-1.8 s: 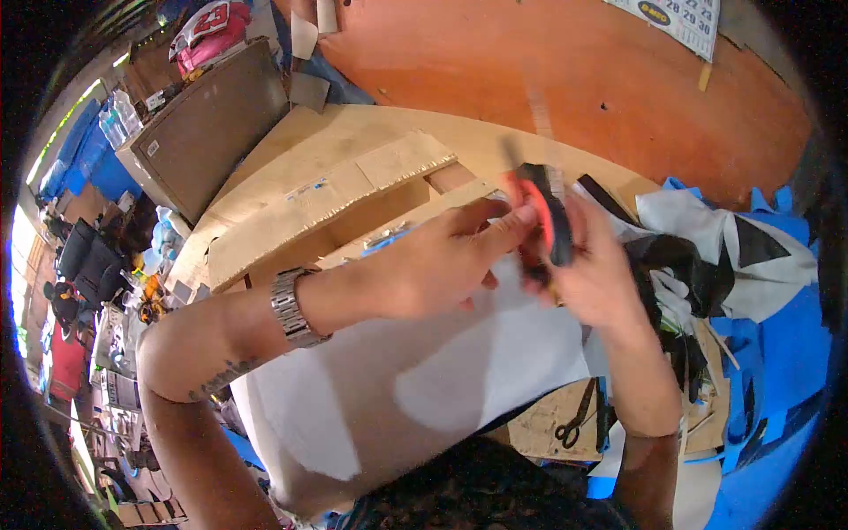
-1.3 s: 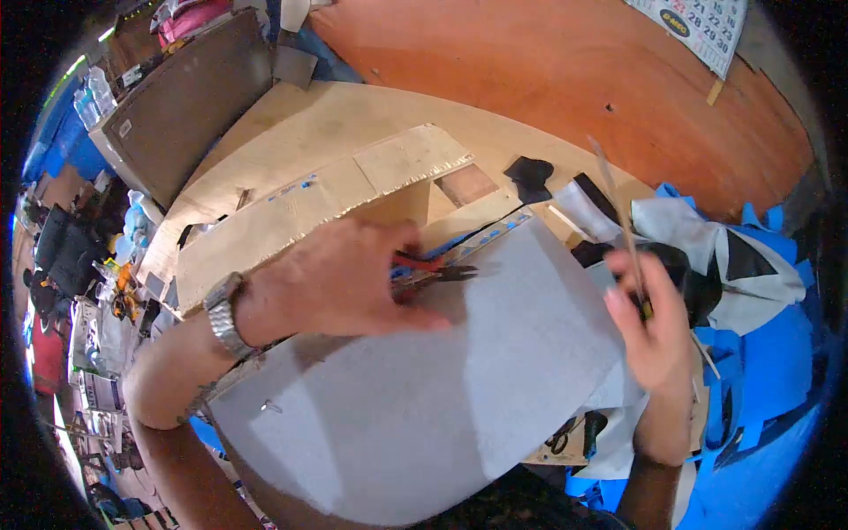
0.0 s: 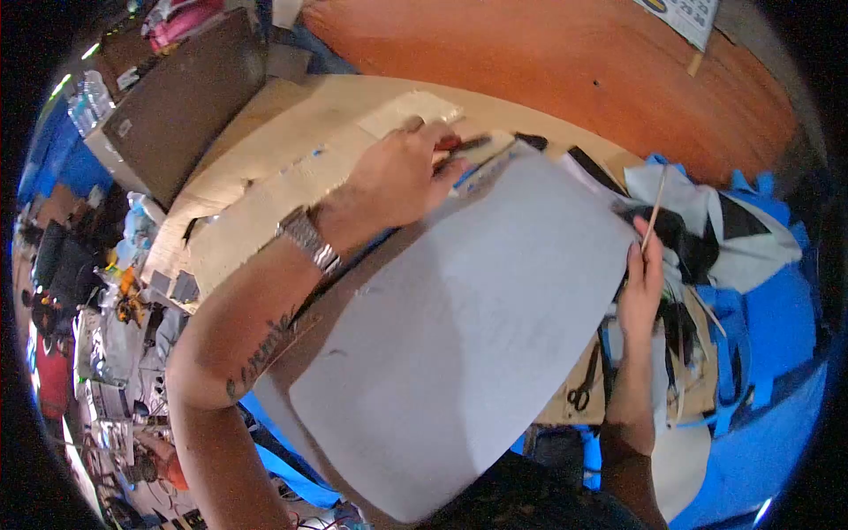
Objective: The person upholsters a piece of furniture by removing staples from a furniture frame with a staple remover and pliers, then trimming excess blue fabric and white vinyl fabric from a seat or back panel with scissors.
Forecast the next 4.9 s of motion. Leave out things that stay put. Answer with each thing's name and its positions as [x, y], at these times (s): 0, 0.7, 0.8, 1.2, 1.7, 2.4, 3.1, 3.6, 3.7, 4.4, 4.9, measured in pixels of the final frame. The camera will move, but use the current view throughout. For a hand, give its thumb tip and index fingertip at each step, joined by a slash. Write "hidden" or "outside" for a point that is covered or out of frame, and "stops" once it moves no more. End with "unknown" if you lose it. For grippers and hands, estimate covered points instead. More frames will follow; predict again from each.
red-handled pliers: [450, 148] [440, 201] [438, 201] [428, 206] [439, 207] [440, 206] [443, 204] stops
long screwdriver-like staple remover: [652, 221] [580, 313] [583, 330] [545, 264] [501, 198] [499, 186] [489, 243] [504, 202] [499, 189] [507, 227] [507, 201]
wooden furniture frame with white vinyl: [411, 272] [397, 287] [401, 281] [427, 267] stops
left hand: [462, 161]/[445, 141] [426, 231]/[446, 188] [409, 233]/[444, 190] [405, 241]/[447, 188] [405, 246]/[445, 189] [400, 245]/[442, 189] [403, 242]/[445, 190] stops
right hand: [635, 242]/[636, 220] [548, 382]/[588, 325] [550, 396]/[585, 344] [549, 334]/[554, 268] [525, 230]/[519, 224] [524, 194]/[523, 208] [495, 286]/[492, 249] [532, 225]/[520, 211] [528, 206]/[515, 199] [530, 263]/[515, 240] [538, 221]/[527, 214]

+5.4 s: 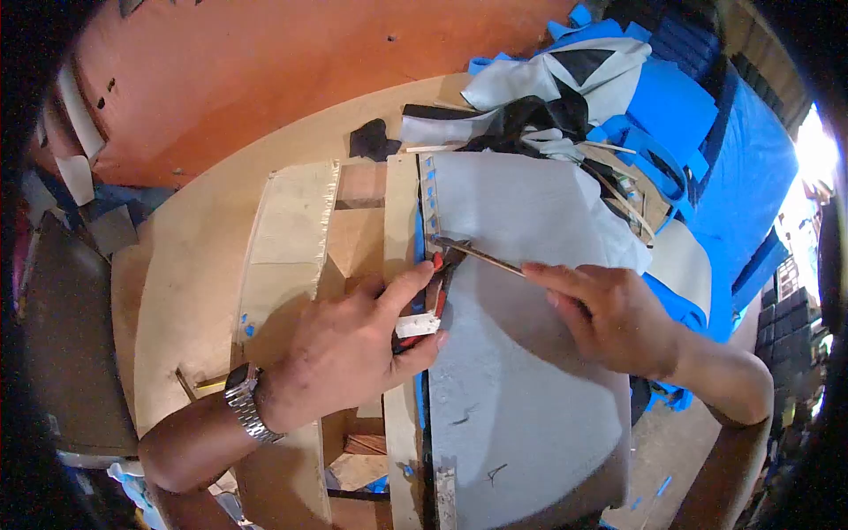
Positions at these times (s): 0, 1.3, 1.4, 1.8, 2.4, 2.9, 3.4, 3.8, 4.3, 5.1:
red-handled pliers: [440, 281] [443, 260] [446, 265] [444, 260] [444, 258] [443, 259] [443, 256] [441, 252] [444, 265] [450, 235]
long screwdriver-like staple remover: [517, 270] [495, 218] [510, 243] [499, 222] [501, 222] [503, 226] [487, 216] [485, 217] [492, 232] [512, 205]
left hand: [434, 344]/[429, 266] [439, 318]/[428, 241] [442, 318]/[431, 242] [443, 315]/[425, 241] [436, 312]/[425, 237] [436, 313]/[423, 239] [439, 311]/[421, 241] [442, 307]/[426, 234] [444, 313]/[424, 245] [458, 285]/[432, 217]
right hand: [564, 297]/[533, 271] [543, 226]/[507, 222] [558, 270]/[529, 253] [550, 234]/[515, 226] [558, 232]/[526, 228] [556, 244]/[525, 234] [544, 225]/[517, 225] [534, 224]/[509, 218] [545, 247]/[510, 228] [563, 221]/[527, 209]

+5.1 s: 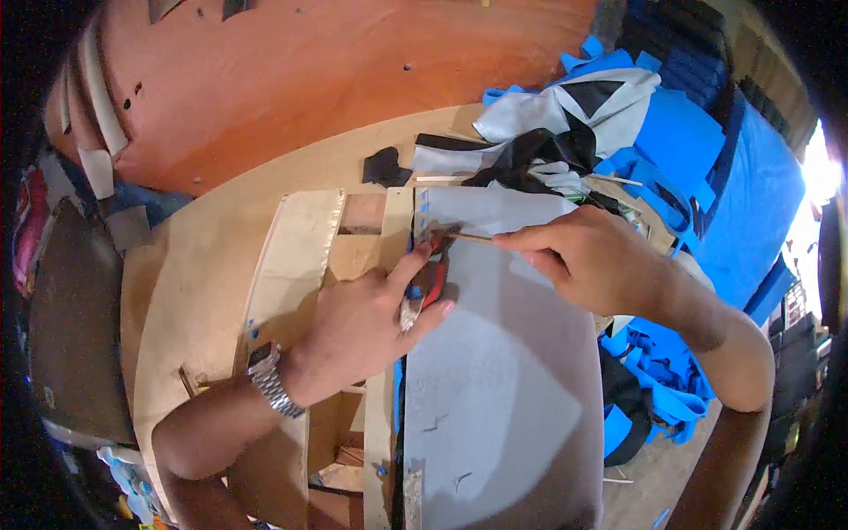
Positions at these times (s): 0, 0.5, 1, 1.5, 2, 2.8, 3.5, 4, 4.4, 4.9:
long screwdriver-like staple remover: [489, 240] [475, 225] [485, 253] [476, 241] [453, 235] [475, 249] [474, 216] [459, 217] [473, 233] [472, 231]
right hand: [535, 256]/[503, 244] [528, 228]/[504, 233] [528, 279]/[502, 265] [521, 255]/[493, 246] [505, 263]/[498, 253] [521, 273]/[494, 258] [519, 220]/[502, 220] [508, 213]/[484, 217] [509, 259]/[487, 249] [517, 249]/[485, 232]

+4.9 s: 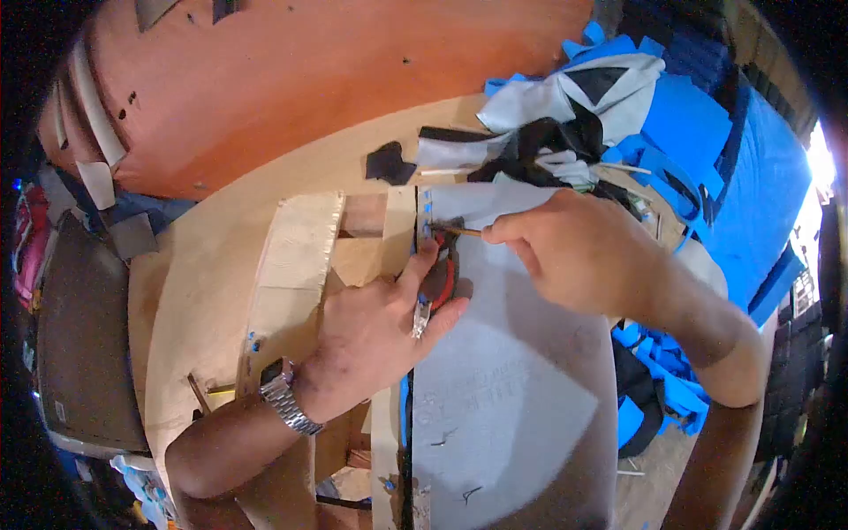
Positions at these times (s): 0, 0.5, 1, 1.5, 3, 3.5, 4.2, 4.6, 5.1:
red-handled pliers: [443, 265] [441, 274] [212, 313] [168, 407] outside [378, 435] [285, 235] [308, 414] [566, 453]
long screwdriver-like staple remover: [480, 233] [493, 250] [698, 427] hidden [729, 285] [451, 439] [689, 421] [695, 232] [639, 429]
wooden furniture frame with white vinyl: [421, 355] [421, 355] [405, 361] [384, 351] [518, 336] [446, 421] [502, 372] [546, 353] [546, 345]
left hand: [455, 305]/[424, 245] [450, 309]/[432, 249] [192, 331]/[213, 299] [152, 422]/[156, 381] outside/[435, 526] [370, 459]/[350, 409] [259, 249]/[302, 223] [317, 470]/[286, 406] [554, 482]/[551, 454]
right hand: [529, 252]/[494, 235] [521, 277]/[513, 258] outside unknown

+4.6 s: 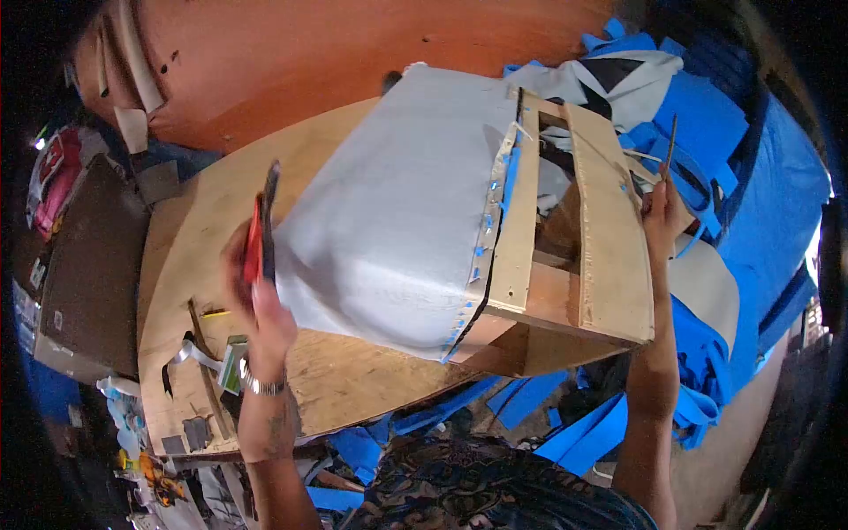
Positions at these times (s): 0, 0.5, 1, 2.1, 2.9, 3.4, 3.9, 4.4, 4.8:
red-handled pliers: [261, 232] [496, 311] [500, 303] [498, 299] [499, 300] [494, 301] [498, 298] stops
long screwdriver-like staple remover: [668, 156] [586, 289] [565, 279] [554, 300] [548, 277] [557, 279] [554, 281] [548, 303] [565, 288]
left hand: [248, 278]/[248, 233] [487, 360]/[473, 298] [483, 352]/[473, 292] [483, 347]/[477, 291] [480, 346]/[475, 291] [470, 348]/[472, 291] [476, 346]/[471, 290] stops
right hand: [658, 187]/[655, 169] [641, 334]/[613, 293] [623, 317]/[588, 287] [604, 352]/[574, 307] [618, 343]/[589, 295] [620, 317]/[576, 284] [632, 324]/[591, 287] [580, 346]/[556, 313] [619, 328]/[590, 301]

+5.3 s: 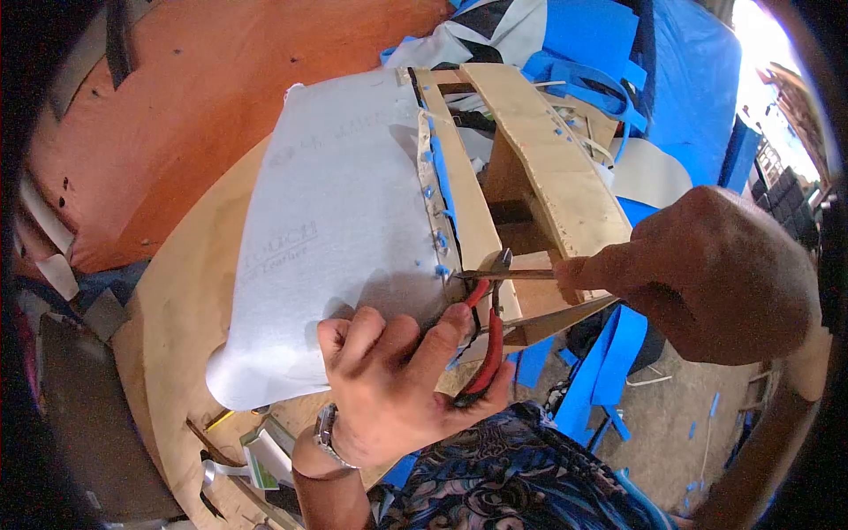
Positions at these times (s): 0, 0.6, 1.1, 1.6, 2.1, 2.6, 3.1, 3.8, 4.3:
red-handled pliers: [488, 313] [487, 309] [487, 306] [480, 326] [489, 342] [491, 343] [496, 331] stops
long screwdriver-like staple remover: [546, 274] [536, 291] [539, 282] [554, 321] [563, 303] [544, 304] [552, 300] [530, 306] [548, 289]
left hand: [482, 367]/[456, 320] [486, 364]/[462, 320] [489, 359]/[460, 315] [487, 380]/[455, 336] [495, 391]/[459, 356] [491, 393]/[455, 347] [509, 384]/[465, 353] [516, 383]/[475, 350] [510, 379]/[465, 348]
right hand: [632, 283]/[584, 277] [609, 323]/[564, 297] [633, 315]/[585, 289] [613, 360]/[571, 321] [648, 322]/[606, 305] [649, 329]/[583, 295] [632, 316]/[581, 301] [605, 339]/[547, 309] [638, 301]/[577, 286]

